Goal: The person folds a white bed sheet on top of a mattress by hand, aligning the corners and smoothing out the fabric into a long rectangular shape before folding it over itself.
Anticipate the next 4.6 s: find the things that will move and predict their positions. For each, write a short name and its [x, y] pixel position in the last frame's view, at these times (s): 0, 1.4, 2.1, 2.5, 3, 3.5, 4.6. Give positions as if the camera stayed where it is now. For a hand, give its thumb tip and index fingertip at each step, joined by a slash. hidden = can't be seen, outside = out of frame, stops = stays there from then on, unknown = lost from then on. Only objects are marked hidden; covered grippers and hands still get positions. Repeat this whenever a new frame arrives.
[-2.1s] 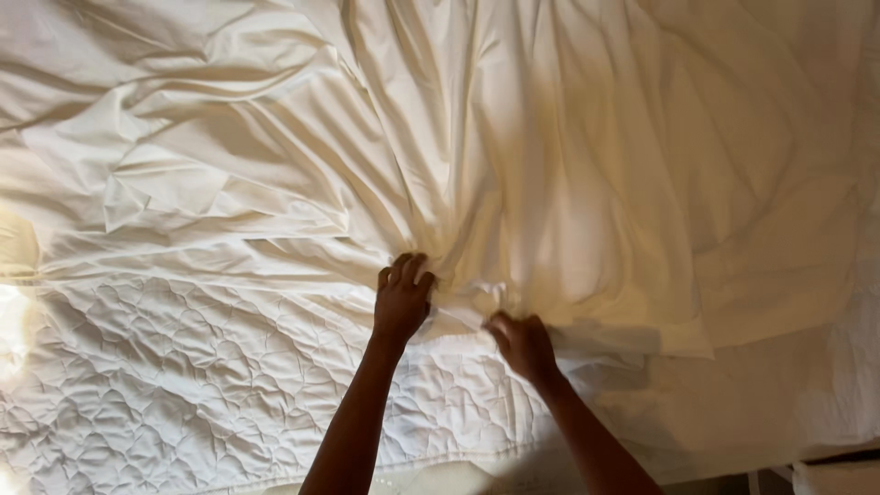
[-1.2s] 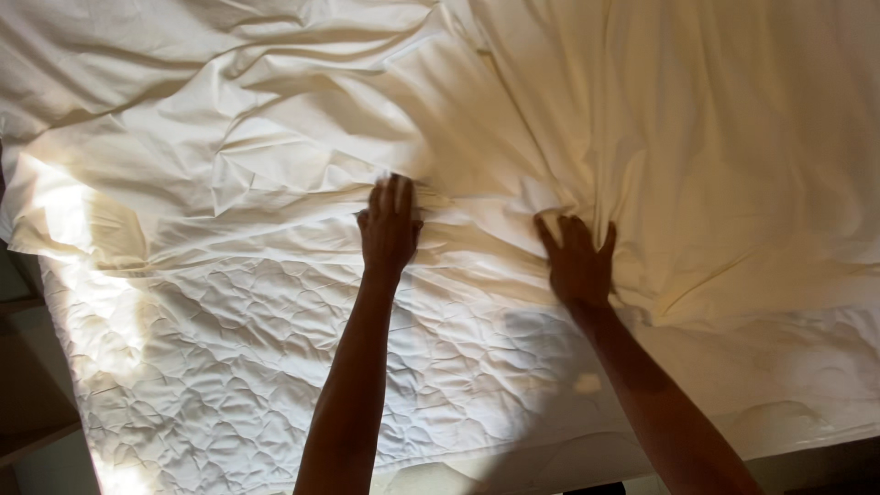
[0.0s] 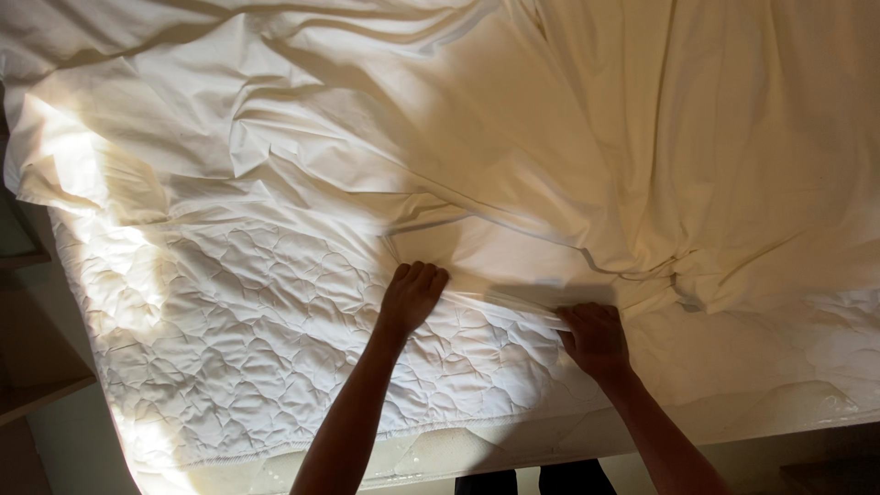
white bed sheet: [474, 144] [460, 163] [458, 159] [439, 147] [388, 130] [320, 147] [174, 167]
left hand: [437, 281]/[440, 282] [373, 200]/[343, 205] [372, 276]/[340, 247] [374, 274]/[345, 245] [320, 260]/[310, 250] [245, 205]/[247, 209] [124, 312]/[128, 300]
right hand: [559, 328]/[555, 316] [526, 291]/[525, 282] [536, 322]/[532, 298] [418, 264]/[423, 227] [469, 272]/[467, 263] [391, 278]/[415, 250] [179, 306]/[190, 292]

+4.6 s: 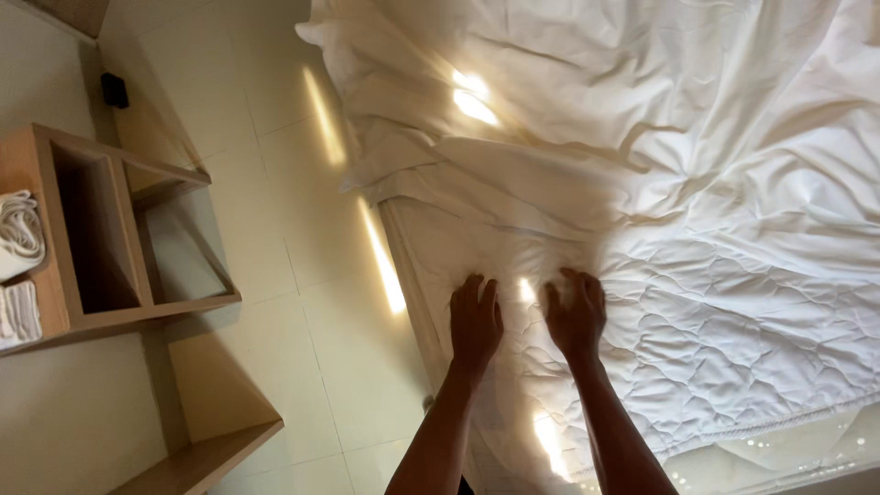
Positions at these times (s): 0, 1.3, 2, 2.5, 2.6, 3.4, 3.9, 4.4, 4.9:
white bed sheet: [577, 131] [552, 134] [438, 240] [405, 241] [399, 236] [318, 221] [285, 242] [366, 265] [260, 279]
left hand: [496, 295]/[495, 284] [328, 356]/[329, 346] [262, 250]/[268, 258] [284, 166]/[305, 173] [264, 141]/[286, 151] [177, 125]/[201, 90] [135, 334]/[166, 329] [51, 352]/[72, 283] [142, 255]/[161, 239]
right hand: [546, 286]/[560, 269] [382, 335]/[379, 330] [232, 448]/[225, 423] [214, 440]/[247, 431] [234, 432]/[249, 429] [212, 457]/[234, 474] outside/[122, 315] [216, 337]/[231, 332] [88, 326]/[131, 336]

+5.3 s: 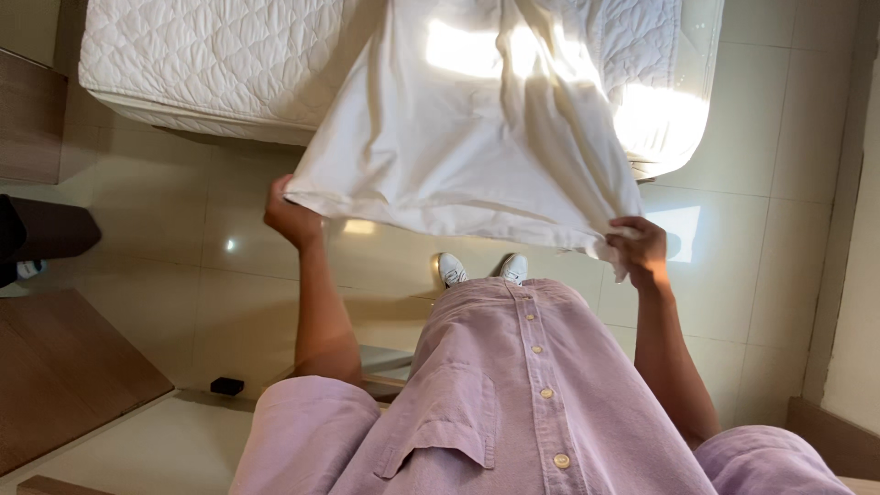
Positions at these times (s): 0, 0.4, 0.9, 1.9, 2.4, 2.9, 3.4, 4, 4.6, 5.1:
white bed sheet: [481, 117] [491, 128] [526, 121] [529, 66] [482, 39] [453, 17] [452, 31] [409, 43] [417, 34] [455, 60]
left hand: [294, 186]/[295, 177] [311, 220]/[305, 208] [434, 188]/[448, 169] [488, 185]/[509, 170] [472, 198]/[477, 194] [452, 228]/[456, 145] [457, 155]/[462, 150] [393, 122]/[404, 99] [394, 169]/[407, 176] [435, 219]/[438, 219]
right hand: [602, 242]/[606, 225] [638, 240]/[674, 233] [563, 213]/[581, 201] [524, 191]/[516, 166] [472, 172]/[478, 153] [437, 179]/[450, 141] [431, 187]/[434, 184] [503, 193]/[438, 195] [453, 195]/[454, 197] [435, 155]/[466, 120]

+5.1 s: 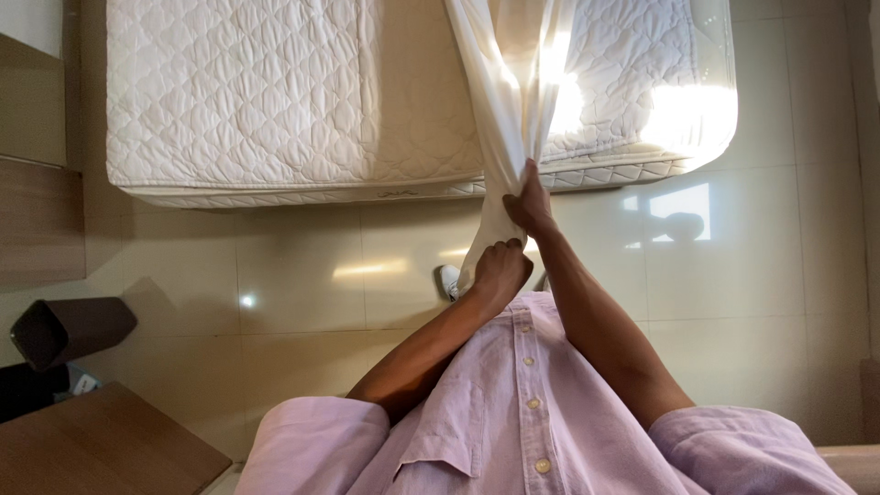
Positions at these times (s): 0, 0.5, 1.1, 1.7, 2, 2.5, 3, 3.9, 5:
white bed sheet: [512, 103] [532, 115] [527, 138] [511, 143] [512, 145] [512, 103] [512, 61] outside outside
left hand: [514, 260]/[516, 259] [464, 216]/[460, 227] [454, 207]/[449, 212] [440, 240]/[433, 239] [440, 256]/[431, 243] [549, 178]/[534, 176] [562, 172]/[558, 173] [554, 49]/[551, 57] [583, 43]/[571, 45]
right hand: [504, 197]/[527, 157] [526, 178]/[529, 181] [574, 201]/[574, 216] [562, 218]/[562, 227] [556, 219]/[556, 234] [554, 245]/[544, 252] [544, 101]/[553, 112] [571, 79]/[572, 89] outside/[593, 12]

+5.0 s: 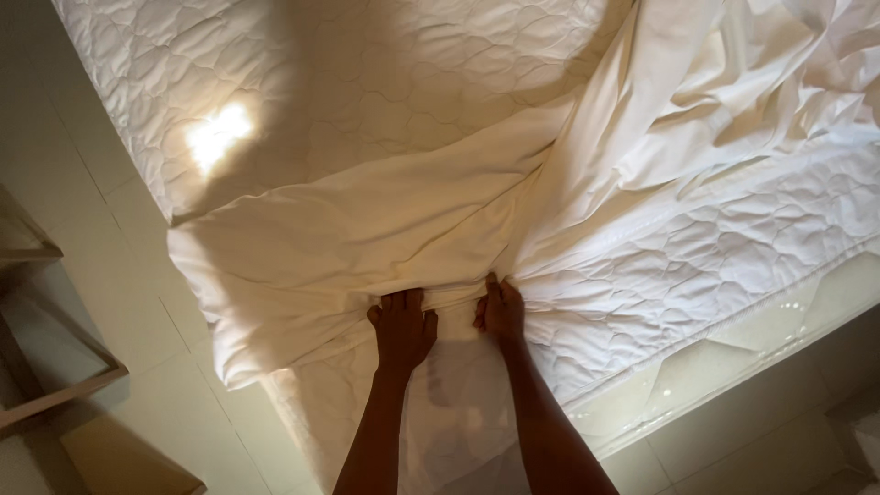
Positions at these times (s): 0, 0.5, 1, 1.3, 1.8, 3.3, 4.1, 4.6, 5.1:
white bed sheet: [536, 199] [580, 162] [616, 139] [601, 150] [618, 145] [695, 111] [717, 95] [749, 65] [808, 42]
left hand: [427, 309]/[417, 294] [530, 233]/[524, 220] [531, 241]/[527, 246] [535, 251]/[534, 248] [547, 282]/[557, 276] [663, 208]/[660, 207] [715, 125]/[698, 125] [718, 143]/[718, 135] [769, 150]/[782, 142]
right hand: [488, 272]/[480, 299] [539, 288]/[541, 284] [561, 209]/[549, 204] [559, 231]/[538, 219] [594, 218]/[597, 208] [687, 133]/[698, 150] [665, 162]/[663, 166] [764, 149]/[759, 142] [776, 115]/[768, 121]

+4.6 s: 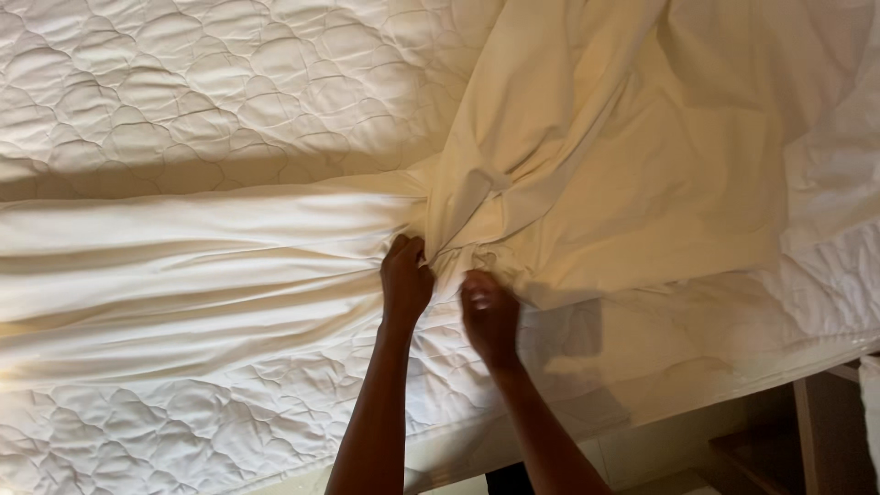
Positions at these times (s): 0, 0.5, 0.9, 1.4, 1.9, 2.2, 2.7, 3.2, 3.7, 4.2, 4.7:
white bed sheet: [467, 199] [512, 196] [516, 194] [548, 192] [564, 180] [591, 167] [610, 170] [616, 180] [635, 183] [648, 163] [694, 154]
left hand: [424, 268]/[421, 262] [445, 295]/[451, 292] [455, 301]/[458, 299] [542, 221]/[517, 204] [528, 212]/[517, 222] [536, 224]/[526, 225] [561, 269]/[566, 261] [649, 206]/[606, 180] [627, 242]/[626, 235] [621, 261]/[625, 247] [726, 197]/[686, 185]
right hand: [459, 287]/[462, 277] [474, 257]/[474, 259] [479, 224]/[487, 246] [509, 263]/[498, 267] [519, 286]/[515, 287] [558, 223]/[546, 213] [565, 222]/[572, 213] [578, 265]/[585, 265] [651, 243]/[654, 226] [646, 199]/[657, 192] [672, 246]/[688, 248]

